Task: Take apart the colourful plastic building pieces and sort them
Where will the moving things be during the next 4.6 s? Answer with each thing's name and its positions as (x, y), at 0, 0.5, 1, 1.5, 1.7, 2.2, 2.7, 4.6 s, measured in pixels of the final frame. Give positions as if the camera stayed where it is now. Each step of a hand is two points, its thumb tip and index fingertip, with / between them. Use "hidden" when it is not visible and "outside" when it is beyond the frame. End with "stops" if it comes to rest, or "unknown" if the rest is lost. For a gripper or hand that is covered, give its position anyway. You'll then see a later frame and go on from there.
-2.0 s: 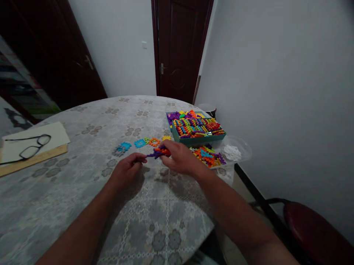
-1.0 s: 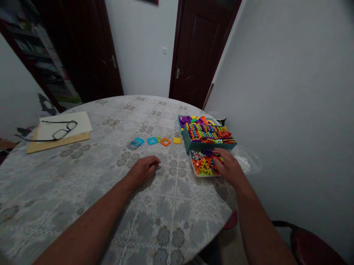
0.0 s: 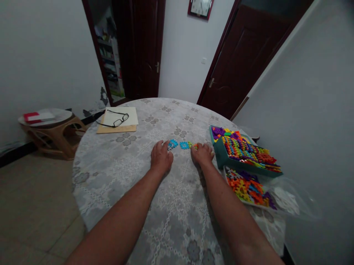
orange square piece: (195, 146) (192, 155) (195, 156) (189, 158) (190, 157) (182, 158) (181, 155) (161, 141)
yellow square piece: hidden hidden (189, 155) (190, 155) (190, 154) (186, 154) (181, 153) (162, 139)
grey square piece: (169, 147) (174, 148) (177, 152) (178, 153) (177, 152) (178, 151) hidden hidden
left hand: (169, 152)/(169, 142) (172, 155)/(174, 151) (174, 155)/(176, 147) (175, 158)/(180, 148) (173, 156)/(180, 145) (177, 155)/(182, 147) (177, 156)/(182, 149) (160, 142)/(158, 136)
right hand: (193, 147)/(197, 146) (190, 158)/(189, 154) (196, 153)/(193, 152) (190, 157)/(192, 151) (191, 156)/(192, 153) (185, 158)/(182, 154) (188, 157)/(186, 150) (196, 159)/(193, 153)

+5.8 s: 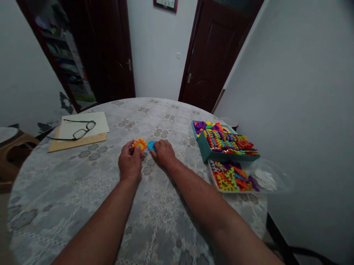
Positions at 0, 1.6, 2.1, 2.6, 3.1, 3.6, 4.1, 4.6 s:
blue square piece: (151, 146) (153, 148) (158, 149) (174, 137) (230, 134) (230, 139) (230, 143) (230, 143)
left hand: (139, 146)/(134, 139) (153, 152)/(149, 142) (159, 157)/(155, 140) (159, 156)/(157, 143) (162, 161)/(164, 154) (163, 161)/(164, 155) (163, 161)/(164, 158) (163, 160)/(161, 159)
right hand: (151, 151)/(155, 147) (154, 152)/(158, 139) (155, 152)/(158, 141) (172, 136)/(174, 127) (229, 135)/(228, 127) (226, 147)/(222, 144) (170, 223)/(168, 219) (168, 224)/(170, 219)

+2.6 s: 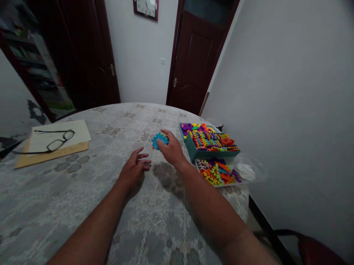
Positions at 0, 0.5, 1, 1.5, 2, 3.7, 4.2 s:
blue square piece: (160, 141) (213, 134) (213, 138) (214, 142) stops
clear round plastic bowl: (248, 169) (248, 169) (248, 169) (248, 169) (248, 169) (255, 169) (184, 153)
heap of small white pieces: (246, 172) (246, 172) (246, 172) (246, 172) (246, 172) (254, 173) (184, 155)
left hand: (147, 161)/(144, 148) (150, 165)/(152, 158) (150, 165)/(152, 159) (151, 165)/(152, 162) (150, 164)/(149, 164) (142, 163)/(146, 158) (132, 154)/(134, 151)
right hand: (158, 140)/(160, 131) (212, 135)/(211, 127) (209, 145)/(205, 143) (160, 226)/(159, 223) (158, 228)/(160, 223) (269, 166)/(268, 168) (196, 148)/(200, 153)

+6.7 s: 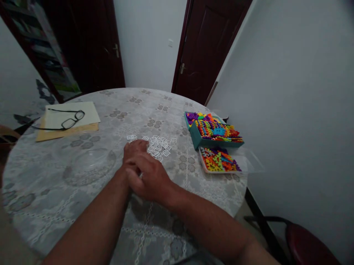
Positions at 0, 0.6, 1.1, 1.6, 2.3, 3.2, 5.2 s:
heap of small white pieces: hidden (151, 146) (149, 142) (153, 146) (153, 162) stops
clear rectangular plastic tray: (228, 161) (228, 161) (228, 161) (228, 161) hidden (214, 154) (185, 127)
heap of colourful triangle pieces: (219, 160) (219, 160) (219, 160) (219, 160) (219, 160) (198, 152) (147, 139)

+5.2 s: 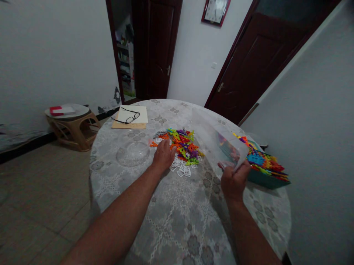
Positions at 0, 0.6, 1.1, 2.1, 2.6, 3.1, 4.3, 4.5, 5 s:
clear rectangular plastic tray: (219, 143) (243, 169) (260, 202) (258, 202) (255, 201) (260, 198) stops
left hand: (174, 148)/(171, 140) (175, 147)/(172, 140) (175, 147)/(172, 140) (177, 149)/(176, 143) (177, 150)/(176, 145) (177, 150)/(177, 145) (193, 145)/(191, 140) (192, 144)/(189, 141) (176, 143)/(172, 144)
right hand: (224, 167)/(233, 157) (297, 199)/(292, 193) (308, 226)/(306, 225) (297, 221)/(298, 222) (295, 220)/(297, 220) unknown

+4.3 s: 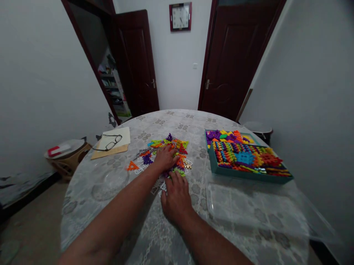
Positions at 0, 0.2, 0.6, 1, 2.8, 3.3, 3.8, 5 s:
blue square piece: (245, 158) (245, 158) (245, 158) (245, 158) (245, 158) (245, 158) (246, 149) hidden
heap of colourful triangle pieces: (165, 155) (165, 154) (164, 157) (162, 161) (157, 157) stops
teal box of colourful pieces: (247, 162) (247, 162) (247, 162) (247, 162) (245, 157) (247, 159) (243, 152) (162, 193)
left hand: (178, 156)/(177, 151) (178, 156)/(176, 152) (159, 160)/(157, 161) (164, 169)/(163, 168) unknown
right hand: (163, 191)/(164, 179) (162, 191)/(165, 178) (167, 188)/(166, 179) (170, 187)/(169, 180) (290, 170)/(283, 174) unknown

